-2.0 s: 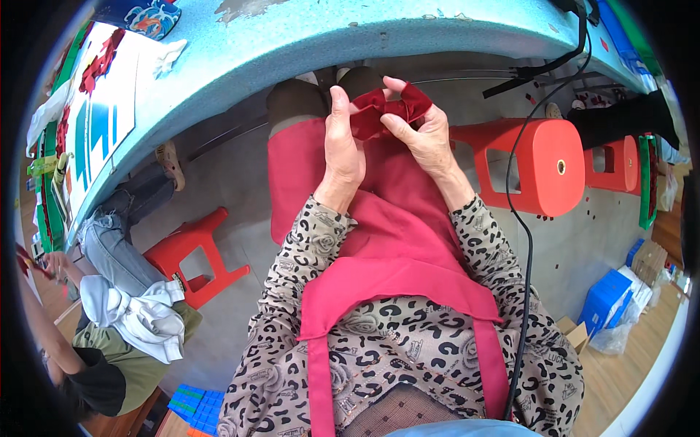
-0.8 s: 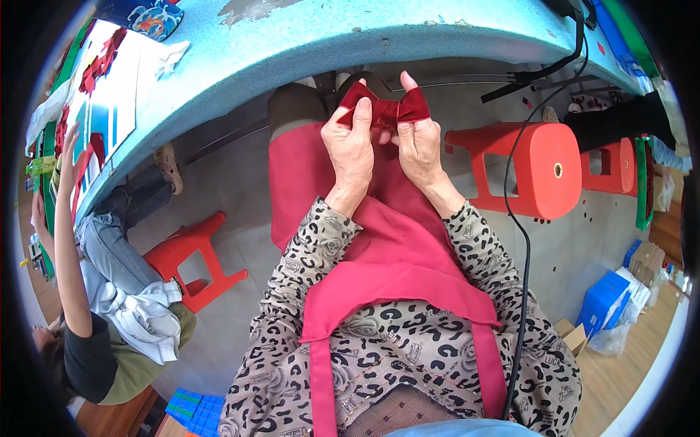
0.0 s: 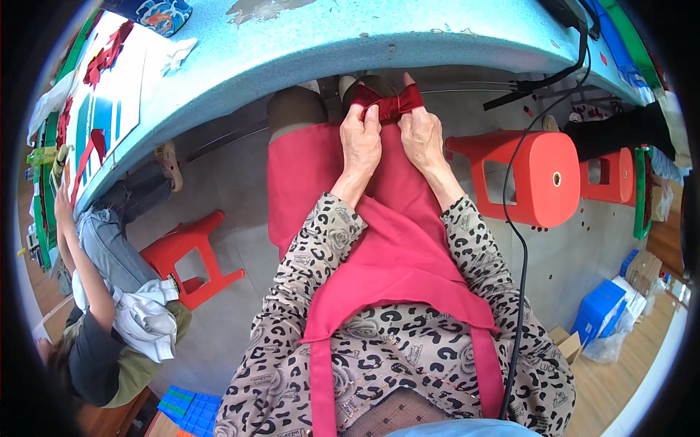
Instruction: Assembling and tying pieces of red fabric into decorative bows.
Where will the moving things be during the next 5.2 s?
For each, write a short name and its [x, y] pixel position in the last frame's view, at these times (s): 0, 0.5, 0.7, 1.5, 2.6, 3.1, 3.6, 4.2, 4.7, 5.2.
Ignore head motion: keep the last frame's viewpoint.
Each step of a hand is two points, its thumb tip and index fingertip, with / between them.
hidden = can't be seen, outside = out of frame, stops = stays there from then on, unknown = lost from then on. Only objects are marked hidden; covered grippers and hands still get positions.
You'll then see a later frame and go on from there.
dark red velvet bow: [387, 106] [382, 115] [383, 113] [374, 118] [382, 111] [384, 111] [380, 115] [376, 119] [384, 125] [396, 117]
left hand: [372, 106]/[371, 121] [365, 114]/[364, 123] [370, 122]/[366, 124] [353, 124]/[355, 132] [367, 115]/[367, 116] [370, 114]/[372, 112] [367, 114]/[368, 105] [359, 119]/[360, 107] [362, 120]/[368, 128] [378, 122]/[384, 117]
right hand: [409, 113]/[410, 80] [400, 123]/[398, 99] [405, 124]/[402, 105] [398, 127]/[397, 91] [392, 119]/[393, 89] [397, 119]/[390, 96] [386, 124]/[384, 96] [390, 125]/[391, 98] [394, 134]/[395, 106] [406, 127]/[406, 91]

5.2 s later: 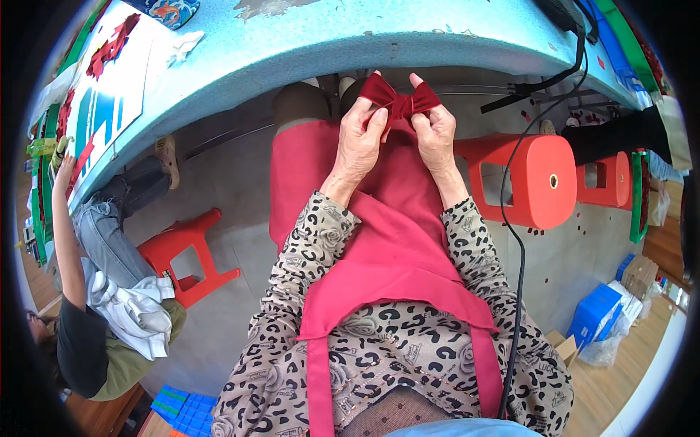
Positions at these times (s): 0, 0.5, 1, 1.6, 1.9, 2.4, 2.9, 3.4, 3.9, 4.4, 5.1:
dark red velvet bow: [401, 105] [403, 101] [404, 86] [390, 86] [380, 88] [351, 112] [347, 116] [334, 106] [363, 90] [367, 94] [351, 99]
left hand: [385, 108]/[390, 104] [388, 102]/[391, 92] [388, 89]/[390, 84] [362, 89]/[375, 77] [347, 95]/[357, 85] [318, 120]/[326, 109] [312, 135]/[319, 122] [302, 117]/[308, 109] [347, 94]/[354, 90] [357, 98]/[367, 81] [327, 105]/[330, 108]
right hand: [411, 115]/[411, 81] [412, 115]/[414, 79] [414, 99]/[423, 67] [404, 100]/[412, 63] [407, 104]/[402, 65] [378, 126]/[369, 89] [378, 130]/[367, 101] [359, 125]/[351, 89] [378, 101]/[375, 68] [378, 104]/[375, 70] [380, 114]/[370, 79]

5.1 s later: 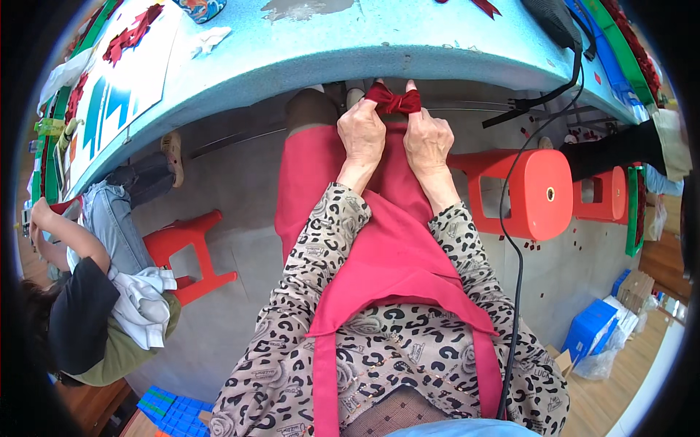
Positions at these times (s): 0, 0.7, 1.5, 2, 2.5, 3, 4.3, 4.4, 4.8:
dark red velvet bow: [394, 102] [397, 104] [406, 104] [399, 111] [399, 112] [391, 108] [381, 114] [380, 115] [382, 122]
left hand: [371, 105]/[374, 108] [378, 110]/[381, 91] [391, 115]/[390, 86] [386, 112]/[385, 93] [387, 110]/[387, 96] [376, 110]/[376, 88] [367, 117]/[366, 117] [367, 118]/[366, 119] [368, 127]/[368, 125]
right hand: [417, 117]/[413, 86] [409, 114]/[416, 85] [421, 122]/[425, 90] [415, 122]/[415, 94] [414, 119]/[412, 96] [406, 115]/[402, 93] [396, 128]/[396, 101] [396, 129]/[396, 102] [397, 137]/[399, 108]

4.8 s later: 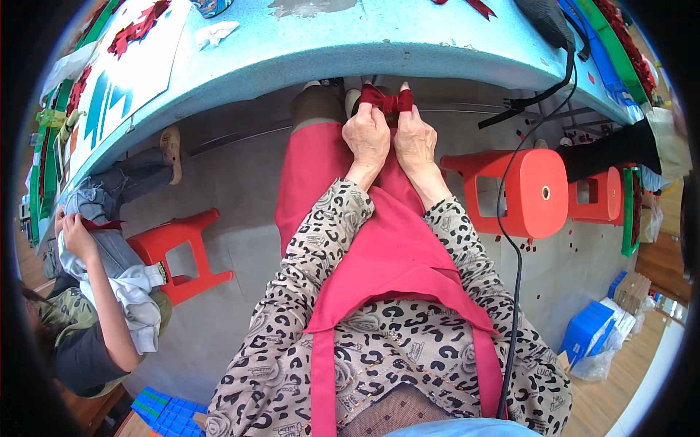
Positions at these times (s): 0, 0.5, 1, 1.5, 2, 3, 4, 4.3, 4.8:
dark red velvet bow: [389, 103] [406, 103] [398, 122] [408, 106] [423, 97] [446, 52] [444, 69] [443, 90] [441, 87]
left hand: [375, 107]/[375, 106] [392, 104]/[395, 93] [380, 123]/[379, 131] [388, 105]/[390, 87] [413, 93]/[402, 77] [439, 47]/[428, 41] [434, 63]/[432, 57] [432, 97]/[433, 90] [432, 92]/[426, 77]
right hand: [404, 118]/[406, 90] [421, 110]/[419, 89] [414, 133]/[414, 131] [426, 108]/[424, 83] [439, 98]/[438, 73] [452, 50]/[454, 33] [459, 76]/[459, 56] [458, 97]/[456, 77] [453, 94]/[453, 73]

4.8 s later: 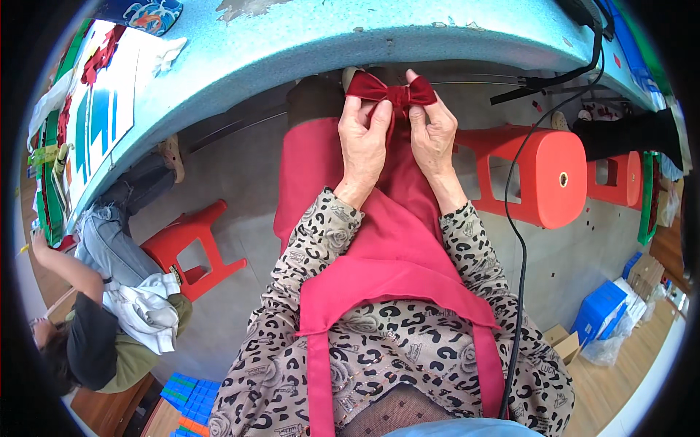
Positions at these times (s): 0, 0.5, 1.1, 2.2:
dark red velvet bow: [397, 95] [384, 101] [355, 126] [383, 140]
left hand: [385, 103]/[378, 85] [374, 105]/[375, 102] [333, 115]/[335, 108] [362, 130]/[361, 130]
right hand: [413, 100]/[410, 76] [407, 108]/[400, 90] [377, 128]/[374, 114] [404, 146]/[406, 144]

